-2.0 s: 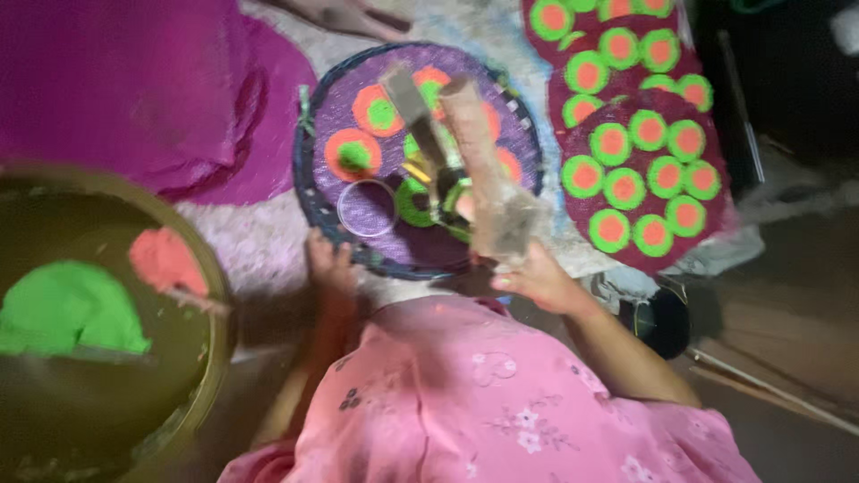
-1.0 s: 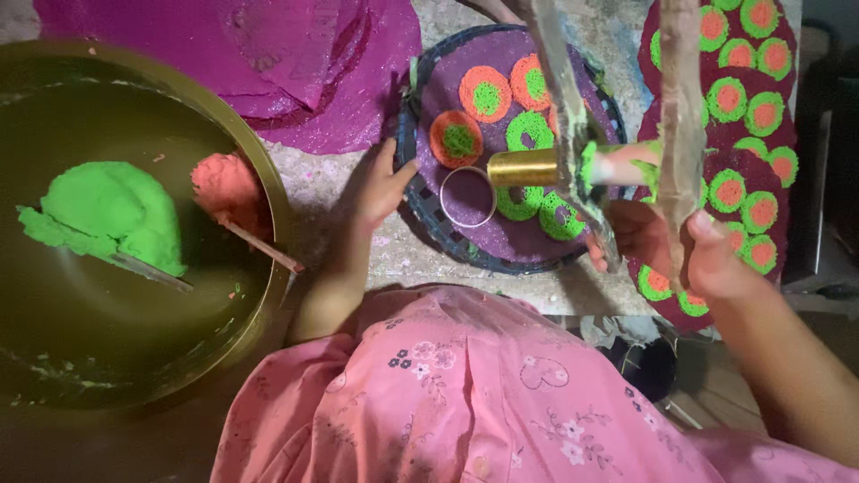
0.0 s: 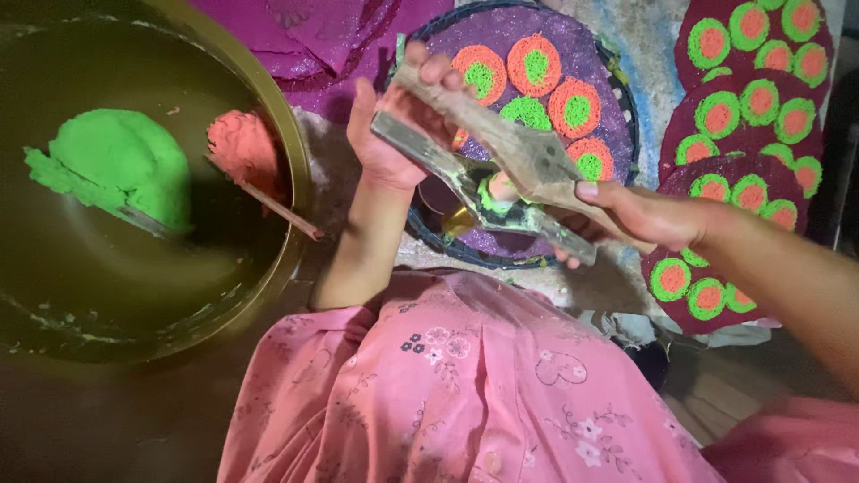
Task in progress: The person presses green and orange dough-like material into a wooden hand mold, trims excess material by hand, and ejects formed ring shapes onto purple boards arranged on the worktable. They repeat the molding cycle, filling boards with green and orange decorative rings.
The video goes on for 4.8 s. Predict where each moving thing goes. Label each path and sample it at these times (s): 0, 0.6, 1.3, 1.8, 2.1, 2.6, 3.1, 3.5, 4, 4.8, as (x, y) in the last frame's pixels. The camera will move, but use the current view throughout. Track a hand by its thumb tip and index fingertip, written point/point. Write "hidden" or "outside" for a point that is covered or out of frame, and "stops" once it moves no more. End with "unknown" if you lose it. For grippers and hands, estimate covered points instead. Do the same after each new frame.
wooden dough press with green residue: (507, 174) (467, 155) (461, 142) (489, 125) (592, 30) outside outside outside stops
wooden dough press with orange residue: outside outside outside outside outside outside outside outside (484, 130) (471, 137)
white plastic ring: (443, 196) (443, 196) (443, 196) (443, 196) (449, 184) (452, 186) (346, 232) (351, 220) (351, 223) (351, 227)
left hand: (352, 83)/(418, 45) (319, 79)/(344, 66) (320, 42)/(346, 50) (352, 38)/(392, 22) (446, 190)/(400, 131) (456, 214)/(402, 168) (372, 247)/(317, 221) (386, 224)/(328, 197) (370, 38)/outside (349, 23)/(369, 60)
right hand: (577, 187)/(547, 233) (523, 165)/(532, 226) (504, 165)/(505, 187) (537, 135)/(545, 165) (635, 72)/(619, 107) (615, 2)/outside outside outside (545, 111)/(528, 159) (508, 128)/(513, 130)

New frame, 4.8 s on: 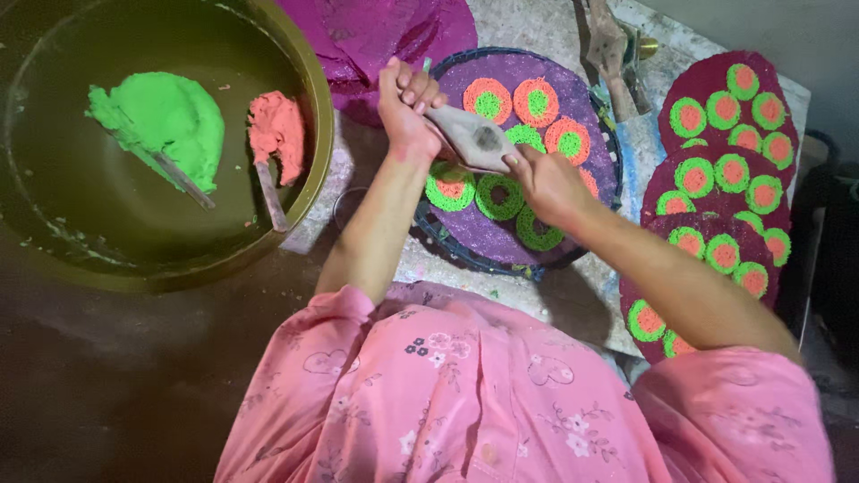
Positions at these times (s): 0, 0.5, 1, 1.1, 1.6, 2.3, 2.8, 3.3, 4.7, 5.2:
wooden dough press with orange residue: (476, 140) (384, 270) (280, 359) (261, 282) (218, 158) (172, 175) (210, 161) (134, 144) (192, 107) (183, 81)
spatula with orange residue: (271, 196) (271, 196) (271, 196) (271, 196) (271, 196) (266, 71) (249, 153) (267, 115) (263, 34) (221, 40)
left hand: (389, 45)/(400, 78) (385, 231)/(393, 256) (252, 323)/(247, 316) (200, 322)/(203, 300) (236, 210)/(244, 196) (196, 225)/(187, 204) (214, 216)/(215, 189) (144, 212)/(163, 179) (227, 142)/(175, 83) (231, 128)/(108, 39)
right hand: (510, 156)/(514, 163) (449, 298)/(449, 212) (376, 322)/(373, 307) (387, 291)/(389, 270) (295, 96)/(287, 70) (373, 104)/(344, 80) (338, 160)/(274, 126) (342, 125)/(286, 88) (345, 69)/(309, 39) (322, 91)/(262, 22)

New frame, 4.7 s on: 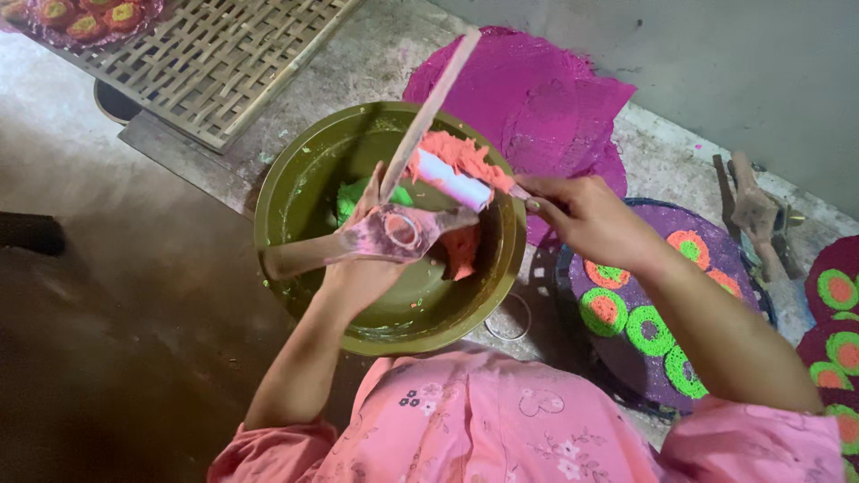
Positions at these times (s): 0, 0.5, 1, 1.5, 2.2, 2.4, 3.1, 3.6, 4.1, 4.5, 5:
wooden dough press with orange residue: (400, 208) (396, 188) (412, 204) (346, 201) (343, 186) (353, 188) (374, 193) (273, 204) (574, 300) (609, 384) (690, 348)
spatula with orange residue: (483, 172) (450, 171) (450, 213) (373, 199) (400, 231) (428, 216) (413, 226) (471, 234) (505, 246) stops
left hand: (422, 239)/(405, 193) (427, 228)/(368, 157) (409, 226)/(396, 188) (382, 219)/(364, 194) (357, 198)/(339, 176) (377, 208)/(365, 178) (377, 211)/(336, 157) (299, 227)/(280, 207) (532, 371)/(540, 318) (593, 413)/(593, 382) (669, 405)/(707, 330)
right hand: (538, 205)/(513, 179) (508, 215)/(486, 165) (491, 235)/(474, 224) (482, 245)/(425, 186) (465, 268)/(438, 228) (488, 260)/(464, 228) (497, 267)/(454, 225) (496, 255)/(496, 246) (716, 296)/(599, 206) (685, 445)/(715, 429) (746, 416)/(677, 411)

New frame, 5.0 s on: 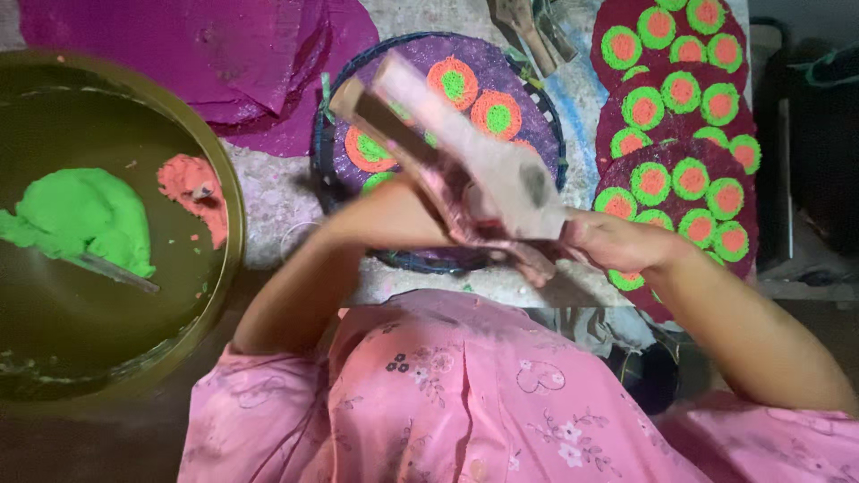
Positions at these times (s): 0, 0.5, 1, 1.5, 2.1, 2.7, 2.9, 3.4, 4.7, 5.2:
wooden dough press with orange residue: (486, 188) (472, 157) (465, 147) (475, 106) (497, 151) (526, 183) (508, 156) outside (228, 44) (228, 44)
purple mat with dough rings: (443, 141) (443, 141) (443, 141) (443, 141) (443, 141) (443, 141) (443, 141) (443, 141) (431, 148) (561, 164)
left hand: (471, 261)/(490, 163) (353, 76)/(382, 98) (349, 58)/(378, 80) (367, 12)/(393, 35) (397, 52)/(410, 66) (439, 86)/(455, 108) (416, 40)/(448, 67) (303, 250)/(318, 248) (323, 149)/(315, 142) (443, 95)/(451, 71)
right hand: (548, 229)/(511, 246) (524, 185)/(535, 228) (519, 175)/(508, 202) (516, 144)/(531, 178) (544, 179)/(542, 229) (566, 213)/(573, 249) (541, 188)/(544, 217) outside (516, 113)/(531, 92) (654, 156)/(660, 150)

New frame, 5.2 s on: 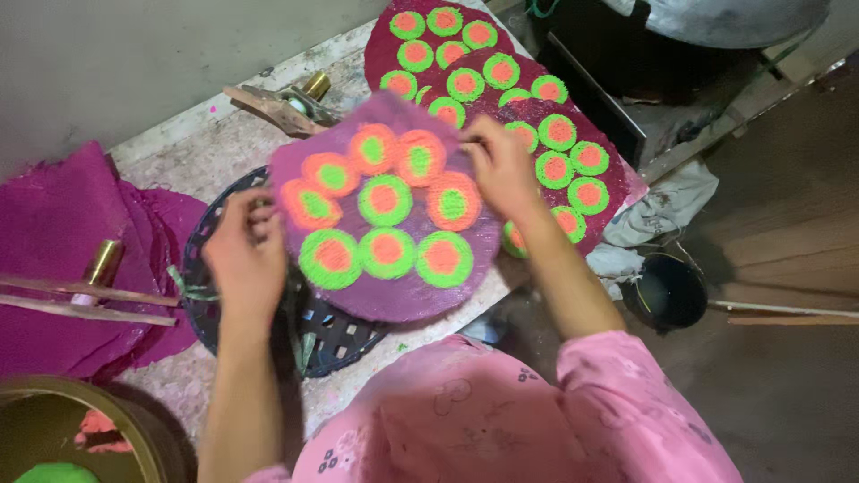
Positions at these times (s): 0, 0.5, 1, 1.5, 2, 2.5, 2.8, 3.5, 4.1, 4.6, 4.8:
wooden dough press with green residue: (285, 107) (285, 107) (285, 107) (285, 107) (285, 107) (285, 107) (285, 107) (285, 107) (292, 110) (329, 74) (327, 150)
wooden dough press with orange residue: (83, 293) (83, 293) (83, 293) (90, 286) (132, 169) (146, 186) (155, 189) stops
white plastic ring: (209, 415) (209, 415) (209, 415) (209, 415) (209, 415) (209, 415) (209, 415) (209, 415) (248, 410) (266, 336) (300, 317)
purple mat with dough rings: (387, 208) (475, 203) stops
magenta round mat: (67, 255) (67, 255) (67, 255) (67, 255) (78, 261) (79, 243) (95, 246) (291, 257) (246, 278) stops
left hand: (274, 218)/(266, 199) (396, 170)/(372, 129) (243, 366)/(221, 354) (264, 369)/(242, 359) (159, 266)/(113, 271) (111, 266)/(50, 271) (193, 243)/(159, 223) (311, 359)/(291, 340) (304, 404)/(280, 393) (305, 354)/(300, 350) (325, 330)/(308, 308)
right hand: (466, 147)/(466, 140) (602, 219)/(609, 214) (338, 218)/(335, 205) (158, 333)/(149, 273) (159, 215)/(165, 199) (113, 230)/(108, 205) (142, 210)/(145, 224) (424, 247)/(424, 206) (306, 130)/(325, 93) (389, 77)/(377, 108) (404, 146)/(392, 168)

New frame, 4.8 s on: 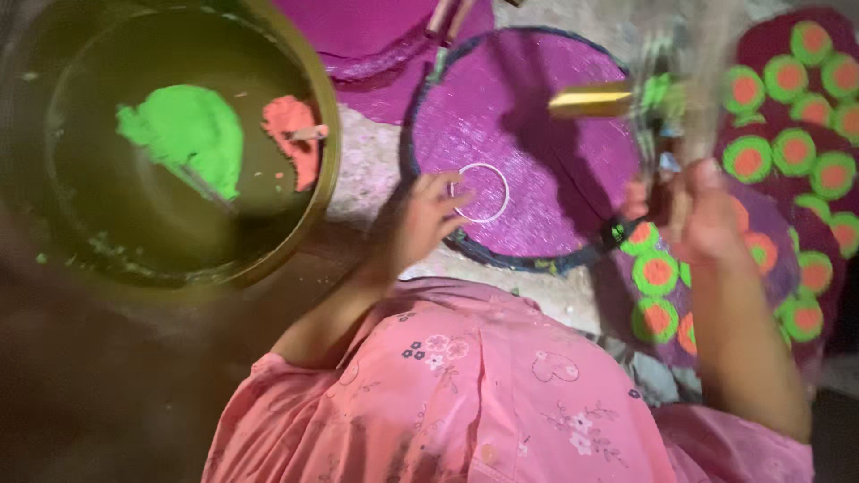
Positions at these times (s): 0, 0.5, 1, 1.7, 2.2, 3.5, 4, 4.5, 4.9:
wooden dough press with green residue: (671, 94) (516, 166) (503, 165) (517, 172) (729, 214) (362, 362) (144, 276) (104, 194) (106, 200)
white plastic ring: (479, 193) (479, 197) (479, 197) (479, 197) (478, 189) (464, 124) stops
spatula with green residue: (204, 189) (204, 189) (204, 189) (204, 189) (204, 189) (204, 189) (204, 189) (204, 189) (189, 132)
left hand: (466, 216)/(476, 188) (378, 81)/(429, 91) (388, 93)/(419, 110) (404, 102)/(455, 100) (488, 225)/(461, 135) (340, 328)/(368, 323) (135, 318)/(177, 281) (148, 190)/(98, 175) (142, 184)/(77, 170)
right hand: (709, 154)/(656, 154) (566, 172)/(581, 235) (542, 177)/(570, 219) (576, 182)/(591, 223) (737, 285)/(650, 280) (440, 365)/(420, 295) (358, 176)/(337, 145) (237, 160)/(255, 139) (261, 116)/(267, 113)

